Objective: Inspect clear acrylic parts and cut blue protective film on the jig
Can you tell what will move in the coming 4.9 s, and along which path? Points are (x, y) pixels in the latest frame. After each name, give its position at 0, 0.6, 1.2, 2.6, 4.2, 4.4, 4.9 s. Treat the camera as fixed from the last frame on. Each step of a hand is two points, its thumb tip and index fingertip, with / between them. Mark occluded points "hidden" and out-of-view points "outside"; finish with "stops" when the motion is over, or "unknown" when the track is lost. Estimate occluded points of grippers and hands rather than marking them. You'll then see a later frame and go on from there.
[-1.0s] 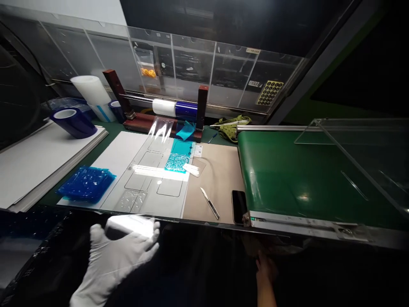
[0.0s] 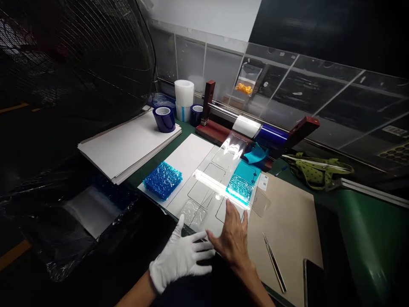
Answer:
metal craft knife: (274, 262) (274, 262) (274, 262) (274, 262) (274, 262) (274, 262) (288, 262)
clear acrylic plate: (217, 220) (203, 194) stops
clear acrylic plate: (259, 203) (259, 203) (260, 198) (249, 261) (247, 273) (234, 263) (249, 305)
left hand: (186, 218)/(211, 234) (163, 215)/(187, 222) (172, 207)/(190, 214) outside/(288, 261) (277, 273)/(284, 278) (254, 259)/(263, 266) outside/(296, 288)
right hand: (212, 227)/(226, 201) (203, 199)/(209, 181) (250, 180)/(256, 182) outside outside outside (305, 280)/(289, 270)

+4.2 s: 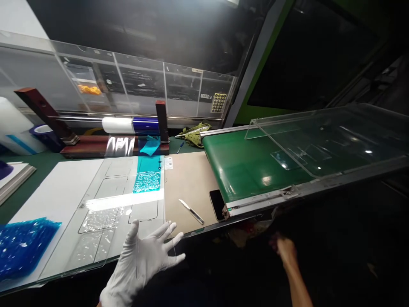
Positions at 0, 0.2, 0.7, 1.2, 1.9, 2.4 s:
metal craft knife: (192, 212) (192, 212) (191, 205) (190, 254) (196, 256) (212, 254)
clear acrylic plate: (155, 243) (141, 246) (141, 267) (169, 281) (182, 280) (177, 264)
left hand: (144, 224)/(173, 219) (125, 231)/(160, 226) (151, 301)/(146, 222) outside/(179, 228) outside/(192, 228) (188, 299)/(185, 218)
right hand: (278, 223)/(270, 229) (209, 230)/(211, 238) (189, 208)/(184, 211) outside/(183, 274) outside/(186, 264) (190, 298)/(199, 262)

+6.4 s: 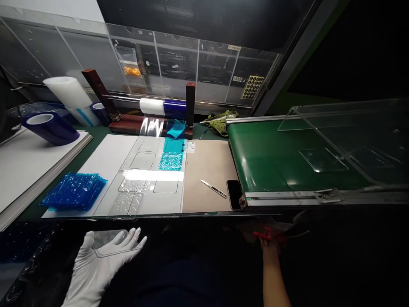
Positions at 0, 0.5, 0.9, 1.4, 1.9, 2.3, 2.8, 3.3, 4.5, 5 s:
metal craft knife: (213, 188) (213, 188) (213, 188) (213, 188) (213, 188) (213, 188) (213, 188) (213, 188) (204, 184) (151, 192)
clear acrylic plate: (110, 240) (147, 211) (146, 204) (143, 177) (141, 159) stops
blue protective film strip: (173, 154) (173, 154) (173, 154) (173, 154) (173, 154) (173, 154) (173, 154) (172, 157) (172, 173) (172, 173)
left hand: (104, 229)/(126, 228) (161, 217)/(127, 198) (156, 204)/(132, 189) (133, 187)/(95, 177) (121, 203)/(83, 199) (120, 202)/(84, 199) (117, 201)/(85, 202) (116, 199)/(91, 199) (131, 220)/(132, 231) (102, 203)/(116, 193)
right hand: (265, 224)/(265, 224) (211, 236)/(215, 225) (151, 224)/(154, 191) (138, 185)/(145, 161) (145, 164)/(146, 146) (147, 164)/(146, 147) (180, 145)/(185, 150) (172, 155)/(180, 154) (197, 183)/(198, 183) (132, 187)/(130, 192)

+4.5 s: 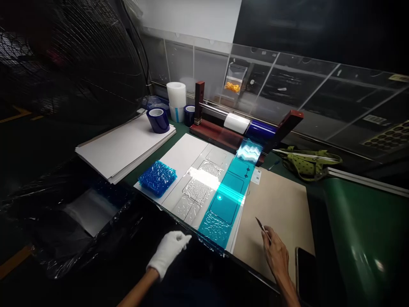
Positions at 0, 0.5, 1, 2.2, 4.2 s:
metal craft knife: (264, 230) (207, 207) (209, 207) (257, 253) (218, 187)
left hand: (191, 234)/(188, 244) (171, 198)/(182, 194) (169, 207)/(181, 195) (207, 190)/(205, 192) (189, 181)/(190, 176)
right hand: (263, 232)/(261, 229) (196, 196)/(193, 199) (198, 197)/(195, 202) (257, 246)/(254, 248) (210, 177)/(208, 181)

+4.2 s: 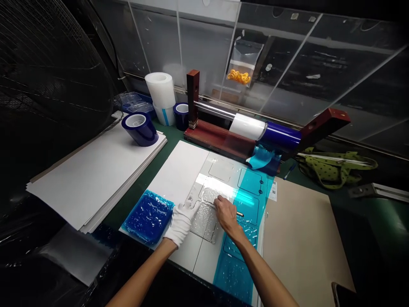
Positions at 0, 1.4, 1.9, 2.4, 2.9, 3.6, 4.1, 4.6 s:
metal craft knife: (229, 209) (229, 259) (284, 293) outside outside (248, 256) (288, 285) (250, 250)
clear acrylic plate: (204, 221) (204, 221) (223, 203) (251, 193) (247, 201) stops
blue film offcut: hidden hidden hidden hidden hidden hidden (238, 288) (238, 298)
left hand: (192, 211)/(194, 204) (186, 224)/(194, 225) (233, 201)/(229, 199) (257, 186)/(253, 180) (245, 181)/(239, 172) (219, 277)/(223, 255) (220, 296)/(215, 304) (226, 299)/outside
right hand: (220, 204)/(217, 209) (227, 257)/(225, 259) (285, 293)/(278, 287) outside (303, 305)/(297, 306) (237, 248)/(235, 254) (272, 273)/(270, 279) (249, 250)/(245, 247)

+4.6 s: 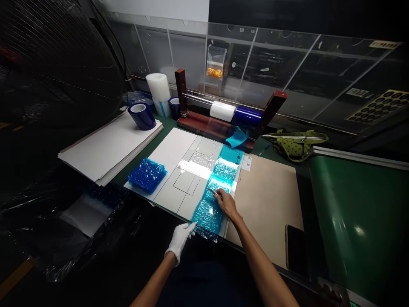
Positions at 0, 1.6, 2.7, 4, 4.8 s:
metal craft knife: (219, 196) (239, 193) (251, 207) (244, 227) (223, 208)
clear acrylic plate: (217, 193) (217, 193) (217, 193) (225, 203) (153, 168)
left hand: (196, 221)/(194, 234) (199, 190)/(198, 180) (217, 209)/(211, 180) (223, 182)/(224, 175) (140, 159)/(141, 160)
right hand: (217, 195)/(216, 195) (231, 186)/(231, 189) (244, 200)/(243, 201) (238, 209)/(241, 214) (222, 192)/(220, 192)

